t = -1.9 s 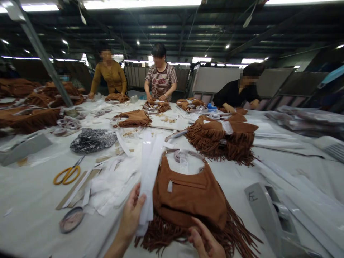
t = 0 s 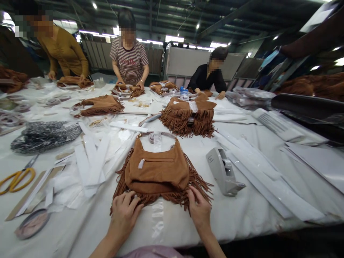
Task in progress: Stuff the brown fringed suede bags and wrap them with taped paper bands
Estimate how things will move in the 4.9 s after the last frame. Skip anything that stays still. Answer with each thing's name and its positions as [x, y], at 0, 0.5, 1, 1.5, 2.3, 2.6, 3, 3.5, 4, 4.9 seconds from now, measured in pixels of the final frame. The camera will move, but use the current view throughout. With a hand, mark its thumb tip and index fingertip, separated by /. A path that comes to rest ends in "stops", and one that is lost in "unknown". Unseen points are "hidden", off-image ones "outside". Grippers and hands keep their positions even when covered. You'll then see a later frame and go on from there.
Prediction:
brown fringed suede bag: [157, 174] [154, 173] [155, 173] [156, 173] [157, 173] [159, 173] [165, 173] [162, 170] [166, 170] [168, 170]
left hand: [140, 202]/[141, 198] [188, 178]/[184, 174] [183, 167]/[178, 173] [181, 166]/[179, 172] [176, 176]/[185, 171] [175, 179]/[184, 174] [174, 175]/[178, 169] [125, 167]/[125, 161] [133, 171]/[131, 167] [139, 167]/[138, 164]
right hand: [190, 191]/[189, 185] [192, 176]/[189, 176] [190, 170]/[188, 176] [182, 164]/[181, 172] [192, 171]/[190, 178] [193, 165]/[189, 175] [187, 165]/[190, 169] [157, 154]/[159, 158] [140, 163]/[140, 167] [145, 164]/[144, 163]

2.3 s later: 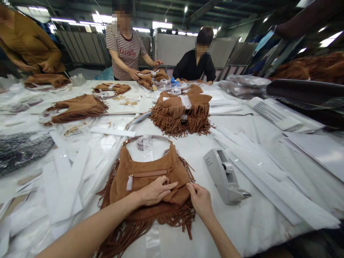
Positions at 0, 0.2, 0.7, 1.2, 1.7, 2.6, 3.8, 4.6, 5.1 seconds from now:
brown fringed suede bag: [149, 183] [150, 183] [154, 181] [141, 186] [147, 184] [152, 181] [144, 184] [145, 185] [149, 188]
left hand: [170, 191]/[179, 184] [169, 196]/[179, 188] [166, 190]/[171, 181] [103, 189]/[103, 181] [116, 191]/[113, 185] [122, 186]/[122, 182] [106, 187]/[106, 189] [112, 180]/[112, 184] [113, 181]/[110, 186]
right hand: [188, 182]/[186, 189] [188, 175]/[184, 186] [181, 173]/[186, 176] [142, 169]/[147, 171] [124, 180]/[125, 184] [131, 179]/[129, 179] [137, 168]/[138, 166] [132, 172]/[132, 174] unknown

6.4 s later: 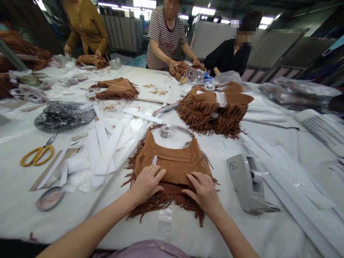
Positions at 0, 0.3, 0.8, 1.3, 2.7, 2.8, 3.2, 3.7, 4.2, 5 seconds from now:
left hand: [162, 186]/[163, 172] [165, 171]/[163, 174] [166, 164]/[162, 169] [164, 162]/[161, 167] [143, 180]/[144, 181] [143, 180]/[144, 181] [148, 182]/[146, 172] [191, 177]/[187, 179] [191, 171]/[188, 165] [173, 175]/[172, 174]
right hand: [186, 187]/[189, 176] [185, 173]/[186, 178] [187, 178]/[187, 174] [164, 170]/[165, 164] [168, 162]/[170, 171] [179, 159]/[178, 167] [194, 175]/[200, 189] [191, 184]/[194, 177] [187, 183]/[187, 173] [193, 192]/[190, 189]

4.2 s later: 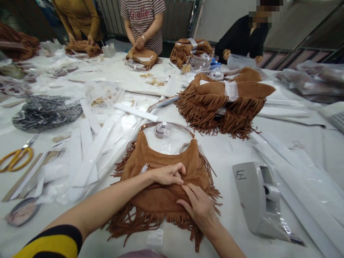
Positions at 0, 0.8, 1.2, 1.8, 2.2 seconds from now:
left hand: [186, 184]/[183, 175] [165, 186]/[164, 185] [167, 191]/[167, 186] [169, 170]/[169, 173] [143, 155]/[141, 157]
right hand: [181, 198]/[182, 186] [187, 213]/[184, 208] [167, 201]/[169, 191] [144, 183]/[145, 187] [146, 177]/[147, 183]

